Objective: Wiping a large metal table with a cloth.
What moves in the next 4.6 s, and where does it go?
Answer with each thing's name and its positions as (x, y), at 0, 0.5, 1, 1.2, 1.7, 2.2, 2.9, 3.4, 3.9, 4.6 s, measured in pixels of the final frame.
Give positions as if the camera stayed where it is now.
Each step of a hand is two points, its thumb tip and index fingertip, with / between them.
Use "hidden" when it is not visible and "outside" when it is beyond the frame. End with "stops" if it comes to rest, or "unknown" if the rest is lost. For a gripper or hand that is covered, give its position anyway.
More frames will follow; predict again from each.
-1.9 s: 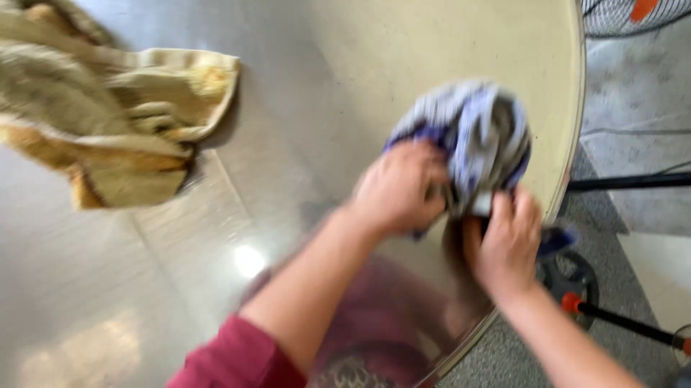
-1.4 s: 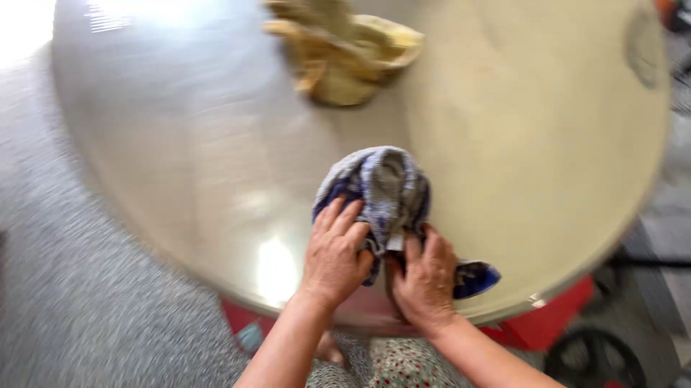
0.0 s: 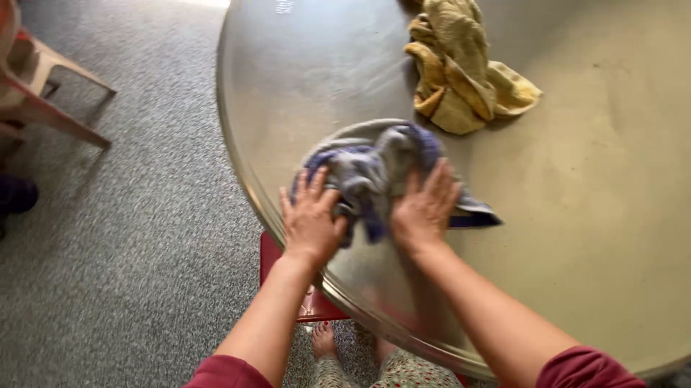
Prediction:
blue and grey towel: (378, 181) (413, 232) (446, 276) (377, 251) (554, 305) (591, 286) (343, 240) (487, 311) (416, 256) (454, 243)
left hand: (345, 221)/(340, 197) (379, 285)/(378, 263) (373, 295)/(385, 281) (322, 248)/(320, 233) (524, 386)/(529, 338) (547, 336)/(567, 296) (329, 254)/(318, 221) (443, 387)/(453, 342) (385, 265)/(381, 251) (429, 280)/(408, 237)
right hand: (405, 201)/(421, 168) (447, 278)/(455, 253) (466, 284)/(481, 291) (380, 288)/(414, 276) (585, 299)/(618, 290) (656, 297)/(666, 277) (360, 294)/(379, 274) (539, 315)/(550, 307) (463, 270)/(478, 237) (513, 283)/(522, 252)

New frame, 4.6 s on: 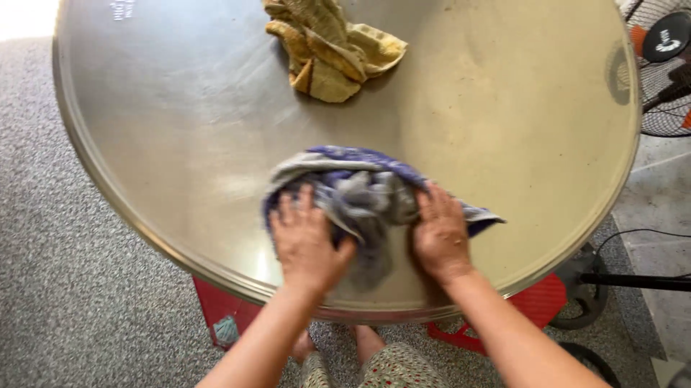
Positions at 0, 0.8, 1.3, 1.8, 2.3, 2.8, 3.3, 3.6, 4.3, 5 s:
blue and grey towel: (362, 202) (352, 234) (328, 253) (329, 246) (414, 217) (471, 189) (432, 206) (334, 212) (359, 300) outside
left hand: (347, 244)/(316, 209) (320, 272)/(313, 252) (279, 277)/(265, 255) (321, 303)/(313, 253) (415, 261)/(406, 213) (460, 229)/(461, 189) (412, 259)/(418, 222) (311, 254)/(310, 216) (332, 338)/(340, 307) outside
right hand: (424, 220)/(423, 190) (374, 225)/(401, 213) (376, 278)/(396, 264) (346, 271)/(371, 239) (432, 240)/(448, 211) (483, 203)/(499, 177) (447, 223)/(468, 196) (345, 249)/(376, 218) (373, 349)/(393, 326) outside

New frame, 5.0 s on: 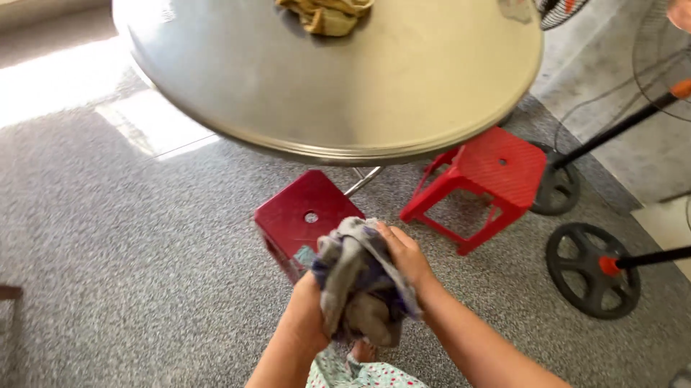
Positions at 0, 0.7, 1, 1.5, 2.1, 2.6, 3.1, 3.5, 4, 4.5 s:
blue and grey towel: (358, 280) (108, 295) (20, 298) (34, 195) (191, 25) (219, 63) outside outside (256, 87) (202, 47)
left hand: (335, 250)/(364, 249) (90, 326)/(120, 281) outside/(64, 269) (16, 183)/(62, 175) (138, 21)/(161, 28) (179, 64)/(201, 38) outside outside (192, 102)/(216, 96) (164, 64)/(177, 41)
right hand: (384, 226)/(371, 234) (107, 247)/(115, 242) (8, 258)/outside (14, 137)/(5, 151) (272, 16)/(274, 20) (235, 97)/(256, 70) (174, 8)/outside (188, 17)/outside (267, 117)/(286, 99) (189, 83)/(206, 44)

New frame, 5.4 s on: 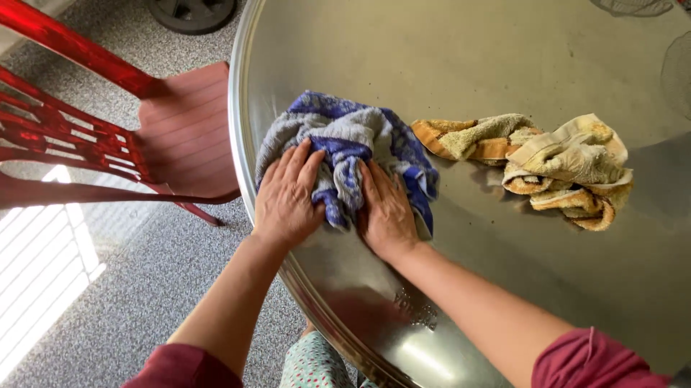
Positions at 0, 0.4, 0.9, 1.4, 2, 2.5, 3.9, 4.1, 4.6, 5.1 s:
blue and grey towel: (345, 154) (348, 136) (448, 280) (575, 364) (393, 234) (381, 177) (608, 213) (604, 209) (543, 327) (423, 333)
left hand: (322, 203)/(319, 148) (323, 182)/(315, 128) (433, 347)/(433, 285) outside (341, 300)/(364, 241) (342, 224)/(346, 167) (590, 232)/(635, 193) (578, 244)/(617, 207) outside/(555, 349) outside/(408, 366)
right hand: (366, 205)/(367, 159) (366, 189)/(376, 150) (469, 342)/(484, 306) outside/(602, 371) (401, 286)/(411, 251) (396, 243)/(411, 215) (607, 227)/(630, 212) (608, 237)/(633, 219) (537, 373)/(559, 354) (421, 374)/(452, 342)

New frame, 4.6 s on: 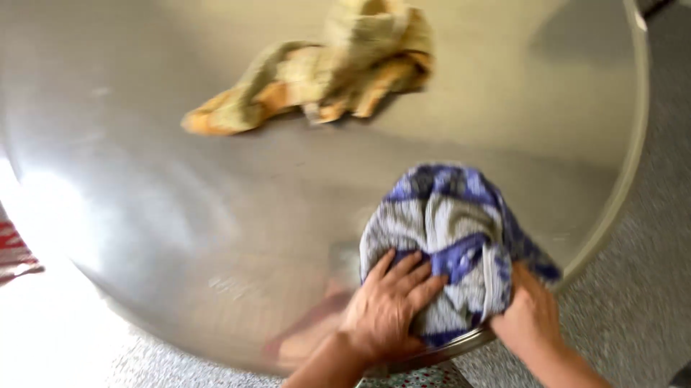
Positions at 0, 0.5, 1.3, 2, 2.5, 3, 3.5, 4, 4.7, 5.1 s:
blue and grey towel: (451, 248) (258, 313) (138, 217) (188, 84) (217, 63) (246, 42) (139, 90) (188, 244) (264, 226) (338, 216)
left hand: (430, 351)/(441, 270) outside/(223, 354) (130, 297)/(106, 241) (171, 140)/(170, 86) unknown
right hand: (484, 301)/(501, 269) (300, 354)/(304, 309) (166, 253)/(165, 214) (200, 121)/(209, 90) unknown

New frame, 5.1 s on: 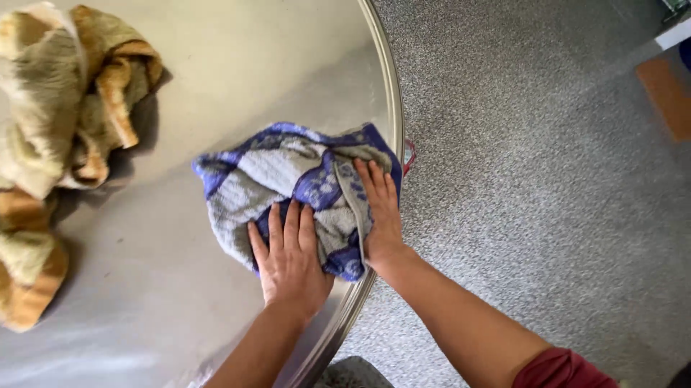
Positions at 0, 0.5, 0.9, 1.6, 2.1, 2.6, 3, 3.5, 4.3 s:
blue and grey towel: (300, 194) (375, 113) (371, 111) (359, 97) (379, 244) outside outside outside outside
left hand: (328, 267)/(303, 202) (415, 168)/(383, 114) (408, 154)/(372, 119) (406, 158)/(366, 123) (410, 298)/(379, 269) outside outside outside outside
right hand: (341, 215)/(352, 166) (416, 107)/(420, 82) (403, 119)/(405, 70) (378, 88)/(366, 55) (388, 233)/(375, 215) outside outside outside outside

